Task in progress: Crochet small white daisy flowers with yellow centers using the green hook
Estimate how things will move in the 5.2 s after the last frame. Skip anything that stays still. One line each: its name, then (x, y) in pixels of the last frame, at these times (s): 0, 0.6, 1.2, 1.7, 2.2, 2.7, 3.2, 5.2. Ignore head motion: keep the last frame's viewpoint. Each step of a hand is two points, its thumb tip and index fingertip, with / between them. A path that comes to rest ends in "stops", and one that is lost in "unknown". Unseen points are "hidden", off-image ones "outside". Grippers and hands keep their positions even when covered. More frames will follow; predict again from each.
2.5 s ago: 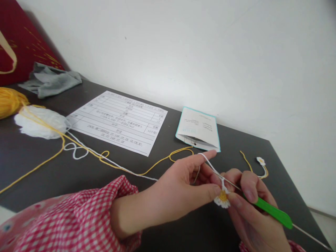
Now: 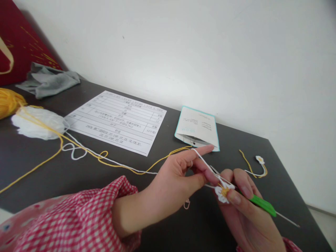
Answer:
green-handled crochet hook: (261, 203) (267, 206) (265, 208) (266, 212) (261, 193) (285, 206) (287, 215) (269, 236)
crocheted white daisy with yellow center: (224, 192) (226, 189) (223, 186) (221, 183) (226, 206) (225, 211) (223, 210) (213, 197)
left hand: (217, 177)/(218, 152) (213, 184)/(228, 176) (219, 191)/(229, 175) (238, 198)/(218, 151) (243, 226)/(211, 162) (235, 225)/(215, 167) (225, 217)/(215, 165) (207, 199)/(209, 157)
right hand: (228, 191)/(244, 199) (231, 189)/(248, 197) (225, 186)/(245, 197) (227, 189)/(245, 202) (260, 166)/(251, 203) (275, 174)/(267, 220) (284, 186)/(277, 230) (266, 210)/(249, 233)

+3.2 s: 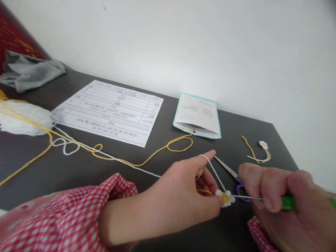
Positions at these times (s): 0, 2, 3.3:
green-handled crochet hook: (299, 203) (278, 224) hidden
crocheted white daisy with yellow center: (225, 198) (215, 185) hidden
left hand: (227, 205)/(216, 153) (208, 188)/(210, 144) unknown
right hand: (296, 172)/(286, 219) (275, 198)/(254, 221) unknown

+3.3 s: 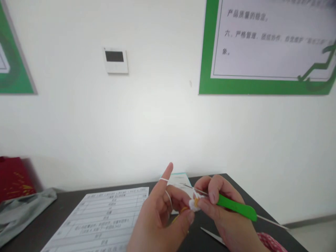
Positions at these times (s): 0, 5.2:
green-handled crochet hook: (235, 206) (222, 200)
crocheted white daisy with yellow center: (196, 202) (193, 222)
left hand: (194, 205)/(170, 165) (181, 223)/(172, 169)
right hand: (199, 203)/(213, 206) (191, 224)/(207, 211)

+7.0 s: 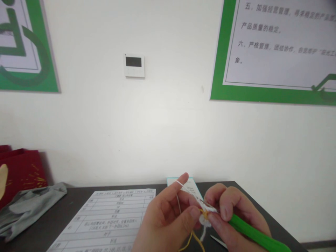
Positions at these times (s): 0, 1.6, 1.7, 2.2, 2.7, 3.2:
green-handled crochet hook: (252, 233) (255, 239) (256, 236) (235, 194) (260, 205) (285, 226)
crocheted white daisy with yellow center: (206, 214) (210, 213) (209, 214) (224, 241) (225, 247) (221, 247)
left hand: (200, 202)/(188, 174) (205, 206)/(174, 167) (205, 206)/(174, 168) (223, 236)/(203, 191) (227, 243)/(205, 190) (225, 248)/(202, 190)
right hand: (209, 212)/(223, 223) (223, 220)/(233, 226) (243, 218)/(230, 221) (229, 173)/(238, 216) (244, 178)/(255, 241) (251, 197)/outside

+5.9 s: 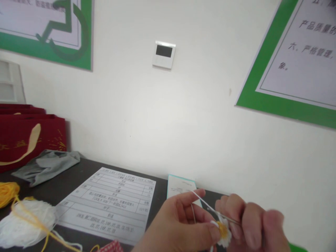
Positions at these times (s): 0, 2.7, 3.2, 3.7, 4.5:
green-handled crochet hook: (270, 239) hidden hidden outside (258, 218)
crocheted white daisy with yellow center: (223, 232) hidden (208, 219) (204, 224) (204, 239)

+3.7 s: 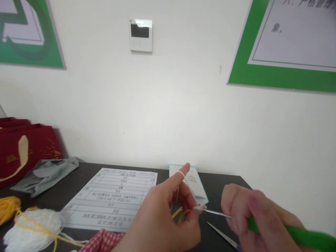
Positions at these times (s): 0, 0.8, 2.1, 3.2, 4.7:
green-handled crochet hook: (278, 230) (251, 198) (230, 192) (251, 199) (278, 222)
crocheted white daisy with yellow center: (200, 209) (199, 223) (194, 196) (196, 206) (201, 217)
left hand: (198, 215)/(197, 171) (204, 227)/(213, 193) (208, 198)/(194, 163) (211, 205)/(200, 171) (216, 218)/(205, 182)
right hand: (254, 193)/(242, 243) (228, 170)/(232, 220) (212, 169)/(220, 197) (229, 166)/(227, 204) (256, 188)/(250, 234)

